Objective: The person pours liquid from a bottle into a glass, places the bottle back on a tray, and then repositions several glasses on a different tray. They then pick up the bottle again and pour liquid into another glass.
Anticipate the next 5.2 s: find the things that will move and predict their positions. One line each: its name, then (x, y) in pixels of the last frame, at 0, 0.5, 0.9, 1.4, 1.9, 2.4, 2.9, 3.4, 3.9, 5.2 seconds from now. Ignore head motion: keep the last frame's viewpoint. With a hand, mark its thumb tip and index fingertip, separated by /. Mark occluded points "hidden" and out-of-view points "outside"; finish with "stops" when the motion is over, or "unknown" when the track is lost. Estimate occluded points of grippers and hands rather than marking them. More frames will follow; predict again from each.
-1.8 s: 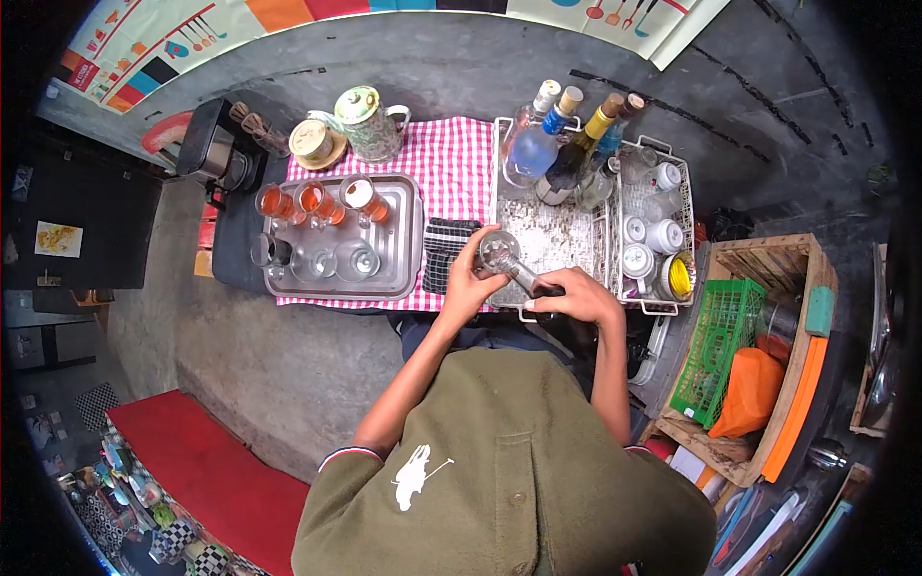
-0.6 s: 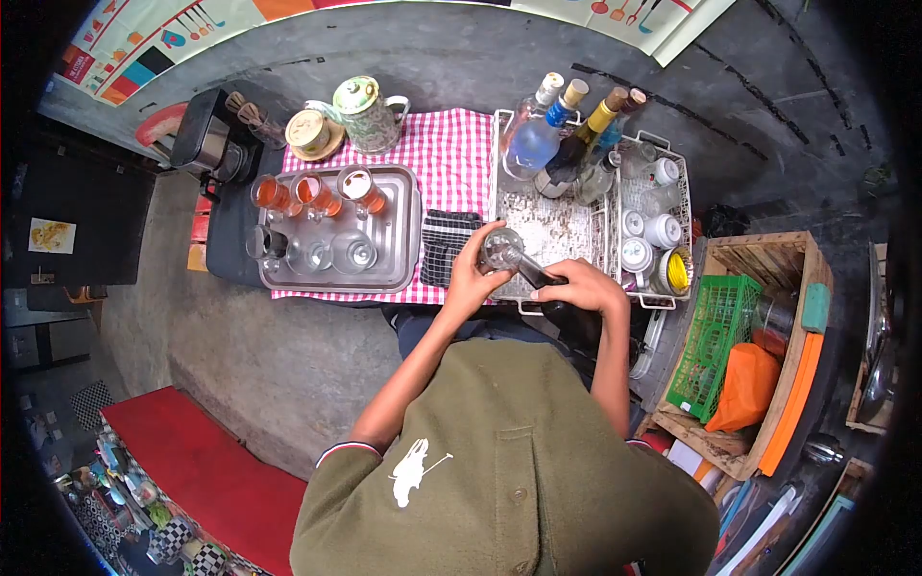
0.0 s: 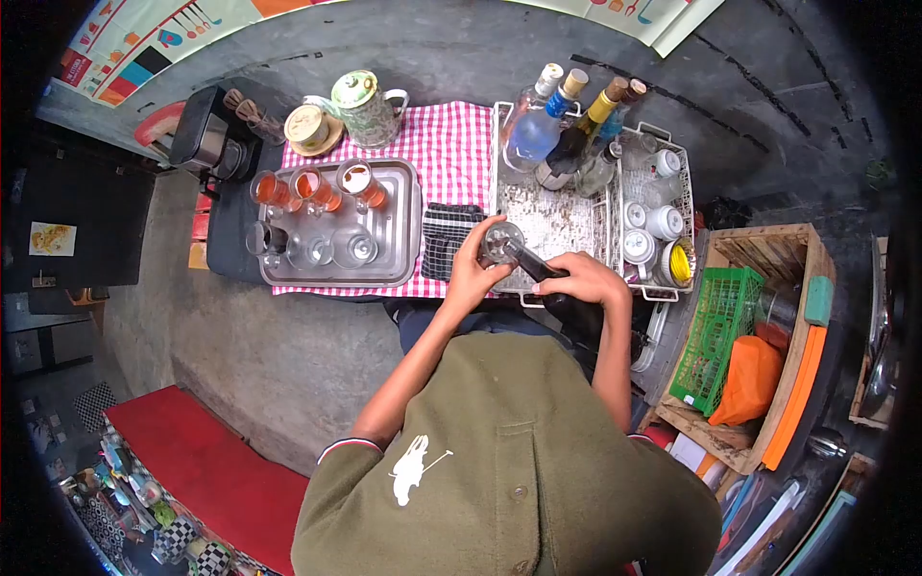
clear bottle of dark liquid: (565, 297) (568, 300) (570, 301) (572, 299) (572, 300) (570, 297) (578, 276) (570, 232) (547, 225) (546, 234)
small clear drinking glass: (501, 243) (503, 245) (504, 245) (507, 244) (506, 244) (506, 240) (500, 225) (492, 223) (489, 224) (496, 239)
left hand: (511, 267)/(503, 218) (512, 271)/(506, 222) (513, 270)/(507, 221) (515, 268)/(509, 220) (516, 268)/(509, 220) (521, 263)/(509, 216) (520, 248)/(501, 199) (514, 244)/(493, 196) (512, 244)/(489, 196) (514, 260)/(496, 213)
right hand: (536, 292)/(543, 284) (537, 293)/(550, 288) (539, 292)/(551, 289) (541, 290)/(552, 288) (540, 291)/(548, 286) (541, 285)/(555, 283) (564, 243)/(558, 240) (578, 196)/(574, 188) (552, 200)/(556, 192) (534, 232)/(557, 214)

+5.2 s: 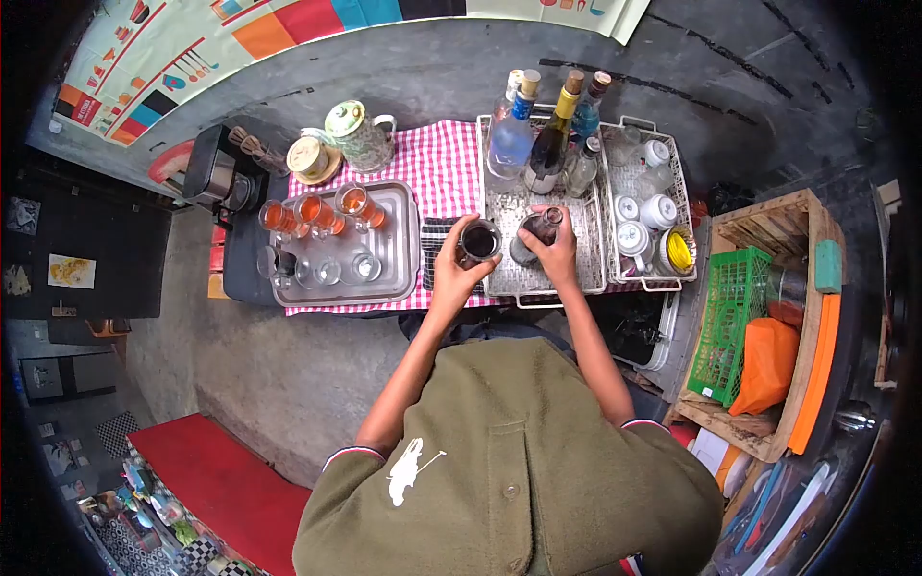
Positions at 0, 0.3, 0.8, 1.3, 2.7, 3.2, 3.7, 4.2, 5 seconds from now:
small clear drinking glass: (478, 240) (478, 247) (469, 262) (427, 282) (278, 326) (277, 287) (281, 268) (284, 260) (279, 267)
left hand: (498, 259)/(476, 217) (498, 266)/(476, 222) (491, 279)/(468, 234) (451, 302)/(426, 253) (283, 348)/(272, 304) (263, 319)/(256, 284) (289, 280)/(260, 258) (294, 273)/(272, 248) (291, 276)/(273, 251)
right hand: (518, 232)/(540, 213) (519, 234)/(540, 212) (594, 247)/(596, 214) (524, 278)/(490, 266) (280, 346)/(281, 309) (272, 308)/(278, 272) (275, 285)/(283, 249) (278, 279)/(285, 243) (273, 284)/(282, 250)

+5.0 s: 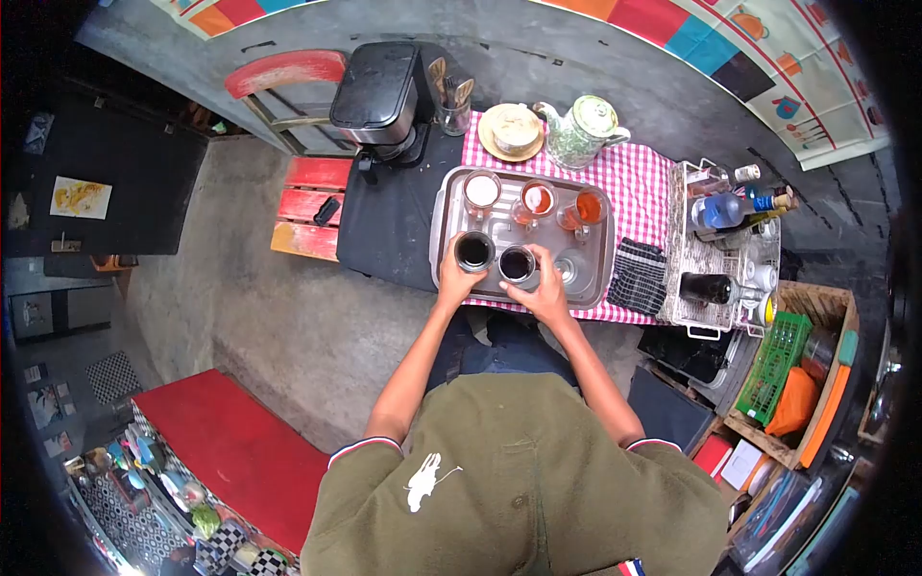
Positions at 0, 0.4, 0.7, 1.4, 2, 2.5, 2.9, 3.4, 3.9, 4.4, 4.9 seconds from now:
small clear drinking glass: (517, 265) (500, 269) (481, 276) (463, 301) (458, 296) (462, 290) (461, 287) (460, 284) (463, 280) stops
footed glass mug of dark liquid: (474, 252) (467, 265) (454, 271) (446, 292) (443, 287) (447, 281) (445, 277) (448, 276) (449, 274) (448, 270) hidden
left hand: (488, 268)/(466, 231) (481, 283)/(462, 242) (475, 292)/(457, 246) (460, 311)/(450, 265) (456, 306)/(446, 261) (459, 299)/(449, 253) (458, 298)/(448, 251) (459, 296)/(452, 248) (463, 292)/(454, 246) (461, 288)/(454, 243) unknown
right hand: (502, 284)/(526, 246) (484, 290)/(512, 246) (463, 296)/(495, 254) (447, 317)/(478, 280) (444, 311)/(470, 276) (448, 305)/(473, 269) (447, 302)/(470, 266) (448, 299)/(470, 262) (451, 297)/(472, 260) stops

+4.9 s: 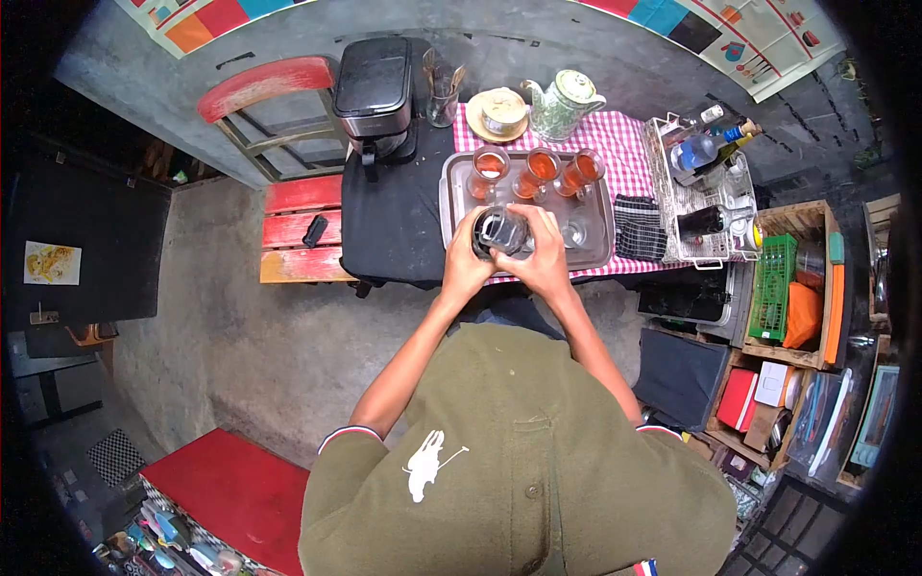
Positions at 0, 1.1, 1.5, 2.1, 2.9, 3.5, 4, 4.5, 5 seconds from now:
small clear drinking glass: (509, 230) (513, 230) (511, 235) (503, 240) (503, 243) (504, 239) (502, 231) (519, 214) (542, 226)
right hand: (499, 252)/(512, 210) (507, 250)/(519, 209) (505, 256)/(516, 214) (497, 263)/(509, 219) (496, 266)/(506, 221) (494, 261)/(506, 218) (493, 251)/(513, 213) (512, 216)/(527, 210) (538, 231)/(538, 218)

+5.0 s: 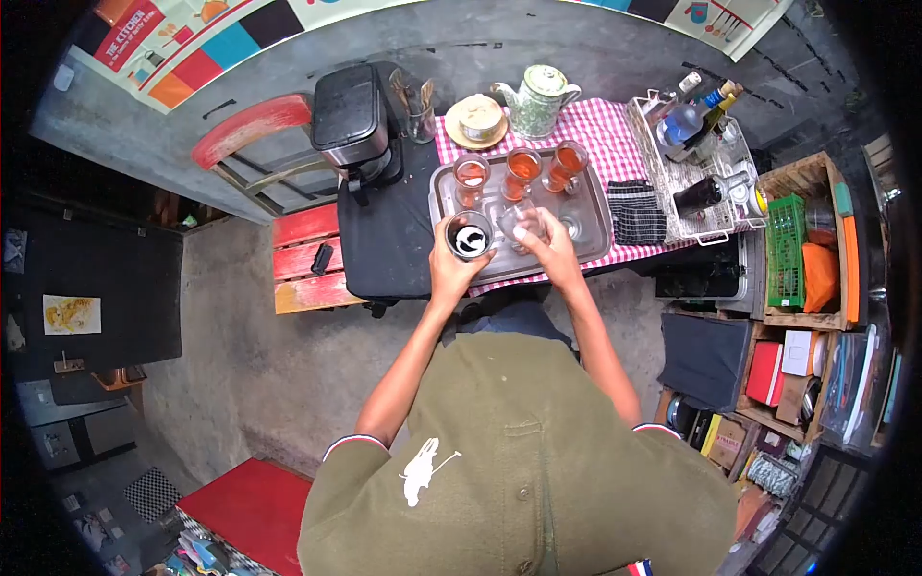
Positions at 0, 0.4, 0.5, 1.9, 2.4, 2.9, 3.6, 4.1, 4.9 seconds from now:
small clear drinking glass: (521, 226) (542, 242) (547, 239) (559, 213) (560, 214) (559, 218) (586, 242) (656, 245) (677, 209)
left hand: (493, 252)/(459, 217) (491, 247)/(454, 215) (494, 245)/(458, 216) (496, 252)/(461, 214) (490, 252)/(463, 211) (488, 258)/(451, 213) (582, 278)/(573, 217) (661, 263)/(650, 222) (683, 228)/(678, 192)
right hand: (516, 231)/(518, 218) (525, 251)/(538, 234) (529, 248)/(543, 230) (544, 217)/(553, 206) (546, 219)/(554, 208) (543, 223)/(555, 209) (571, 264)/(590, 224) (651, 267)/(660, 228) (700, 227)/(703, 209)

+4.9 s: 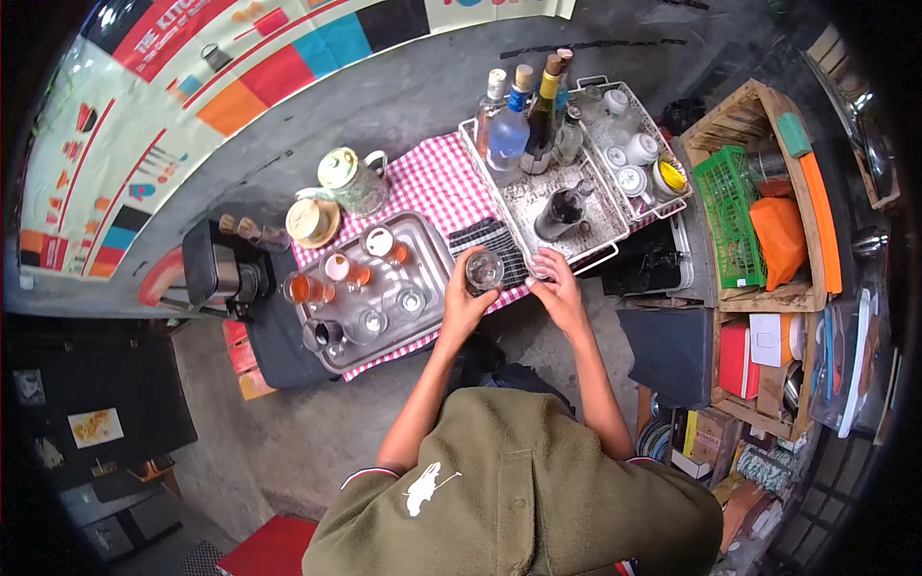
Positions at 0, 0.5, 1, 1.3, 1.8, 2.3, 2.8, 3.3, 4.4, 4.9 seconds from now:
clear bottle of dark liquid: (562, 212) (562, 212) (561, 212) (561, 212) (558, 207) (566, 200) (583, 209) (591, 235) (592, 248) (592, 250)
small clear drinking glass: (484, 271) (503, 234) (514, 221) (515, 225) (513, 219) (504, 219) (513, 214) (526, 225) (533, 228) (534, 225)
left hand: (497, 291)/(482, 249) (506, 255)/(500, 211) (526, 241)/(508, 202) (528, 239)/(507, 203) (530, 236)/(506, 201) (522, 231)/(494, 197) (535, 224)/(503, 195) (547, 236)/(518, 204) (549, 240)/(525, 206) (549, 241)/(525, 204)
right hand: (526, 280)/(539, 248) (562, 226)/(596, 202) (544, 223)/(570, 186) (545, 223)/(566, 184) (544, 218)/(560, 187) (561, 204)/(568, 168) (579, 222)/(574, 178) (591, 258)/(574, 219) (591, 268)/(575, 240) (590, 268)/(574, 243)

